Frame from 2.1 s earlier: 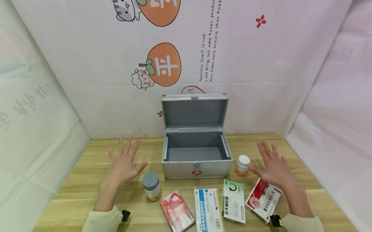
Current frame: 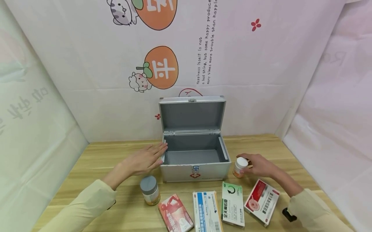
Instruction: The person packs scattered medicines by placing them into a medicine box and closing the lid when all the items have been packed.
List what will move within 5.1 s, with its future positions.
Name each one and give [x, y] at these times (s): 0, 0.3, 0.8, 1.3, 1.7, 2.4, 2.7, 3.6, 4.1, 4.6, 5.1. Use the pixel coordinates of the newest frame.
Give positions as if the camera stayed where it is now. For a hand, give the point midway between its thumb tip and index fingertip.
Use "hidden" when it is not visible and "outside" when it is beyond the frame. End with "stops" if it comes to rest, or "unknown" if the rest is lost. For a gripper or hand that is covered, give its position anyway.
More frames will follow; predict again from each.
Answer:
small white-capped medicine bottle: [241, 167] [240, 167] [240, 167] [241, 166] [243, 164] [243, 162] [243, 160] [242, 154] [241, 151] [239, 150] [233, 149]
right hand: [242, 166] [243, 169] [242, 169] [244, 167] [245, 165] [245, 163] [245, 160] [245, 154] [244, 152] [242, 152] [236, 152]

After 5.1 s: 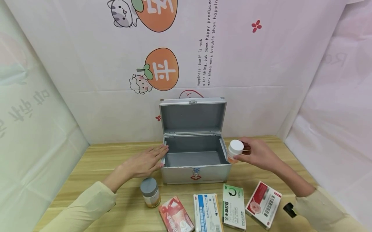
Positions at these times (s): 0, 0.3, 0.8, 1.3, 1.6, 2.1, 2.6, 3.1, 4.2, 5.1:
small white-capped medicine bottle: [234, 151] [230, 150] [223, 149] [217, 149] [213, 147] [207, 147] [202, 147] [198, 147] [187, 149] [179, 151]
right hand: [237, 153] [233, 152] [226, 151] [220, 150] [216, 149] [209, 148] [205, 148] [201, 148] [189, 150] [181, 152]

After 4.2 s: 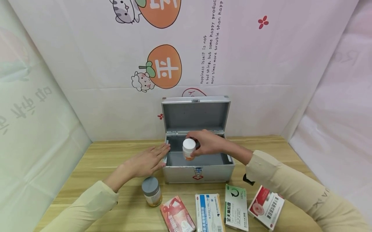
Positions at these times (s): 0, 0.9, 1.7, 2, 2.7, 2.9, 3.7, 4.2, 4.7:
small white-capped medicine bottle: [189, 149] [181, 150] [178, 152] [178, 153] [176, 156] [175, 156] [174, 158] [173, 160] [173, 161]
right hand: [192, 149] [183, 152] [180, 154] [179, 154] [178, 159] [178, 159] [177, 161] stops

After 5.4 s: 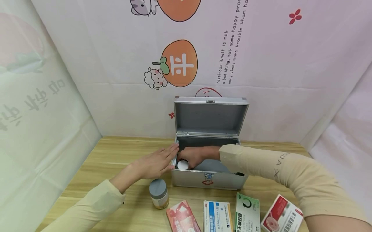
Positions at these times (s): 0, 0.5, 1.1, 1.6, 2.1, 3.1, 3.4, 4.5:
right hand: [186, 168] [187, 168] [193, 158] [194, 162] [193, 178] [183, 198] [182, 199] [168, 196]

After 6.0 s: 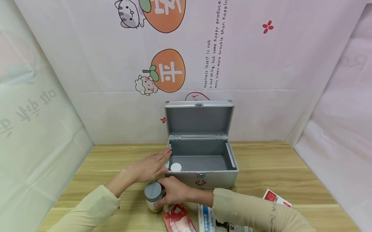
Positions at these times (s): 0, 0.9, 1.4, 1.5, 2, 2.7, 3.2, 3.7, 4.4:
gray-capped medicine bottle: [154, 197] [155, 197] [157, 197] [159, 197] [162, 197] [166, 196] [170, 194] [173, 191] [177, 187]
right hand: [156, 196] [157, 196] [160, 196] [161, 198] [164, 197] [168, 195] [173, 195] [175, 192] [179, 188]

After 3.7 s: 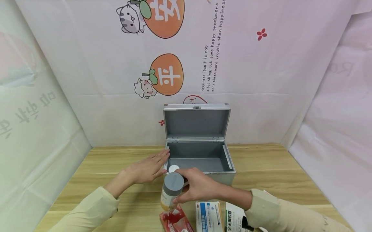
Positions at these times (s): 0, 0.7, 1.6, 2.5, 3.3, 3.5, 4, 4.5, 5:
gray-capped medicine bottle: [171, 191] [175, 186] [182, 173] [186, 161] [187, 154] [187, 153] [186, 152] [185, 151] [184, 150]
right hand: [174, 192] [177, 188] [184, 173] [189, 162] [191, 154] [190, 152] [189, 149] stops

